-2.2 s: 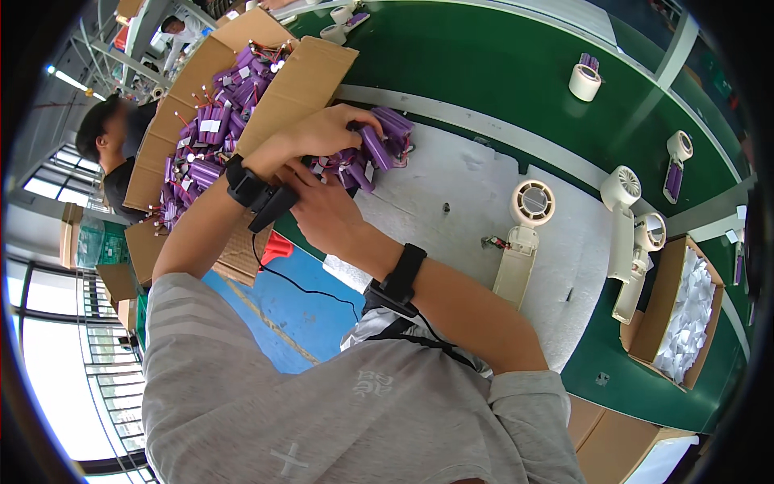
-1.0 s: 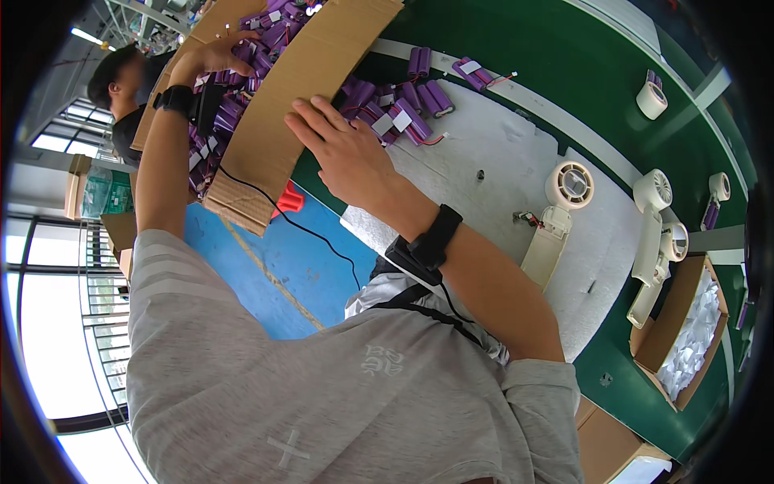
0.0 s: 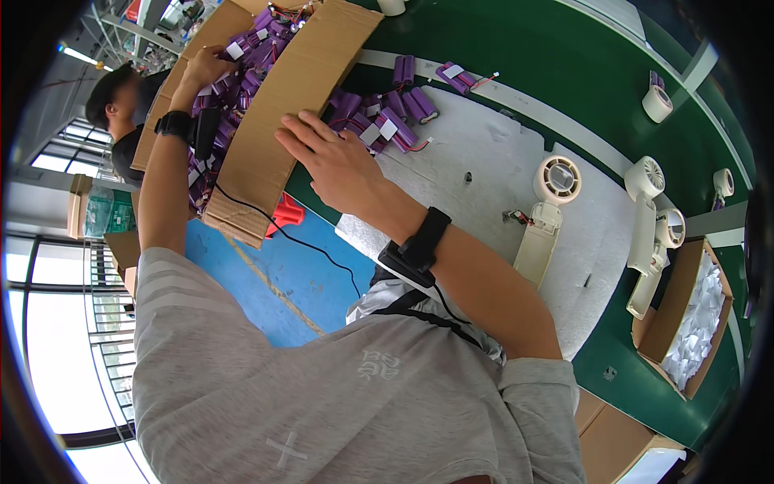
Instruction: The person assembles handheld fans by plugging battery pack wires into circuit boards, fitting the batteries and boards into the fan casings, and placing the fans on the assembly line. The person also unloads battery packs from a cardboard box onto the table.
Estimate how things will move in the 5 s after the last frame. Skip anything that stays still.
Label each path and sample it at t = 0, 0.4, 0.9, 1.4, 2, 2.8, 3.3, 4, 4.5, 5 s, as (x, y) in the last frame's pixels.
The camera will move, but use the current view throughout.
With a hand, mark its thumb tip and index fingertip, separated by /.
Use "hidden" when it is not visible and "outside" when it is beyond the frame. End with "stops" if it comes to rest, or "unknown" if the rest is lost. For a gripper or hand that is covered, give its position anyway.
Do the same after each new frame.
large cardboard box of batteries: (252, 111) (253, 107) (240, 106) (251, 88) (238, 100) (259, 137) stops
handful of purple battery packs: (230, 58) (231, 32) (381, 43) (413, 92) (391, 72) (373, 90) (369, 91) (356, 106) stops
cream handheld fan casing: (547, 215) (547, 215) (547, 215) (547, 215) (547, 215) (547, 215) (547, 217) (626, 250) stops
left hand: (232, 67)/(229, 54) (231, 43)/(223, 30) (383, 51)/(385, 21) (413, 102)/(412, 80) (381, 87)/(374, 62) (384, 99)/(362, 89) (380, 121)/(357, 93) (572, 247)/(592, 222) (591, 231)/(597, 229) (587, 210)/(592, 196)
right hand: (317, 167)/(284, 130) (317, 167)/(283, 130) (309, 166)/(284, 130) (303, 177)/(281, 138) (310, 207)/(315, 181) (604, 111)/(592, 23) (542, 196)/(552, 155) (625, 249)/(627, 200) (545, 28)/(544, 9) outside

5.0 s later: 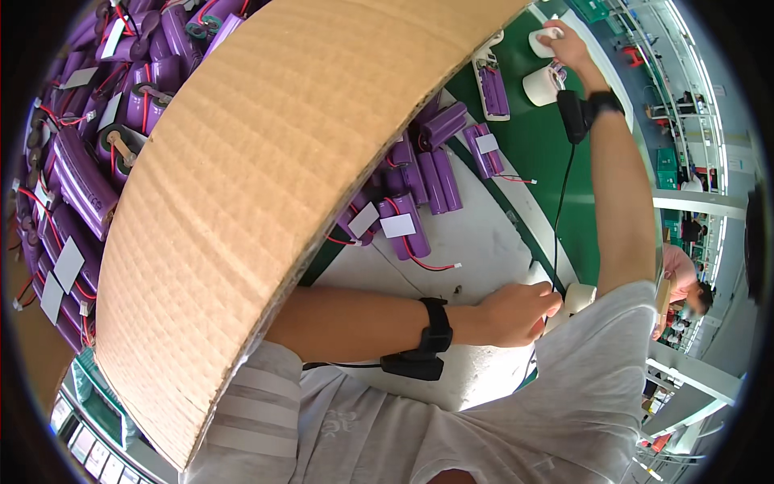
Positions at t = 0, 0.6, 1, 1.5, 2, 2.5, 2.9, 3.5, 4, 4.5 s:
cream handheld fan casing: (545, 42) (574, 308) (540, 328) (534, 317) (541, 316) (533, 324) (531, 322) stops
purple battery pack with wire: (485, 150) (485, 150) (485, 150) (485, 153) (563, 378) (531, 343) (527, 346) (520, 352) (531, 355) (524, 355)
left hand: (535, 320)/(545, 313) (558, 303)/(549, 295) (534, 327)/(531, 321) (526, 319)/(527, 318) (516, 316)/(515, 306) (492, 335)/(509, 316) (490, 334)/(512, 321) (486, 321)/(506, 326) (490, 329)/(507, 320) (500, 329)/(520, 308)
right hand: (539, 37)/(544, 23) (580, 328)/(576, 319) (567, 313)/(562, 303) (527, 194)/(527, 182) (611, 342)/(599, 342) (512, 324)/(534, 316) (499, 327)/(525, 322) (497, 332)/(521, 325) (515, 334)/(521, 330) (504, 337)/(512, 334)

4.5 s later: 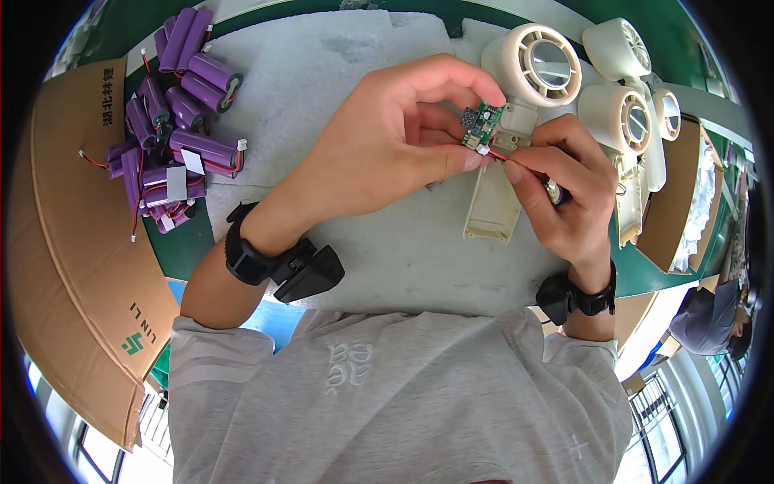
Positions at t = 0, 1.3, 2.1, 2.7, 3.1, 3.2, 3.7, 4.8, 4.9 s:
cream handheld fan casing: (514, 127) (508, 128) (509, 131) (512, 132) (510, 134) (511, 135) (508, 136) (474, 96) (477, 96)
purple battery pack with wire: (553, 190) (549, 185) (554, 186) (566, 180) (569, 180) (572, 183) (563, 198) (530, 161) (528, 162)
small green circuit board: (481, 126) (501, 141) (512, 144) (516, 145) (515, 145) (516, 150) (508, 156) (476, 123) (472, 121)
left hand: (474, 162)/(492, 109) (459, 155)/(511, 126) (461, 155)/(497, 135) (475, 164)/(509, 134) (481, 179)/(518, 127) (482, 182)/(520, 132) (480, 175)/(520, 131) (442, 131)/(490, 106) (445, 134)/(491, 110)
right hand: (511, 169)/(515, 159) (499, 165)/(521, 125) (500, 162)/(518, 117) (512, 157)/(529, 125) (523, 158)/(535, 131) (525, 163)/(536, 137) (520, 166)/(527, 146) (532, 187)/(540, 130) (535, 186)/(541, 136)

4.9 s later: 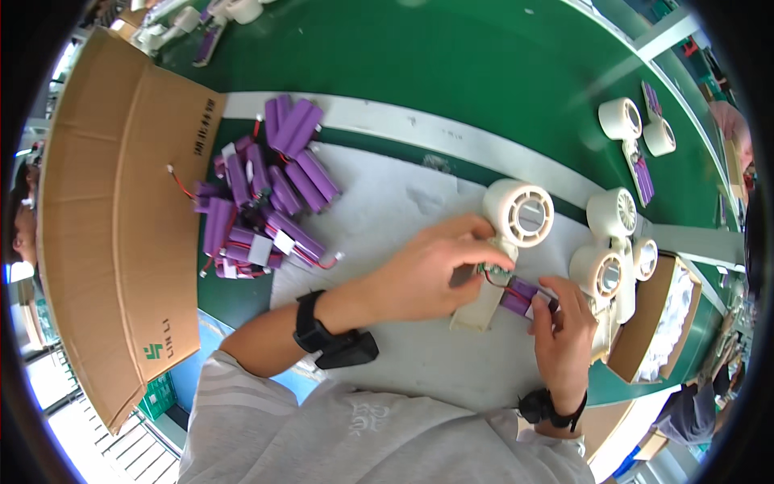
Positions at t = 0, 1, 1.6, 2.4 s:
right hand: (528, 315)/(540, 280) (519, 317)/(529, 309) (525, 312)/(529, 309) (517, 309)/(524, 263)

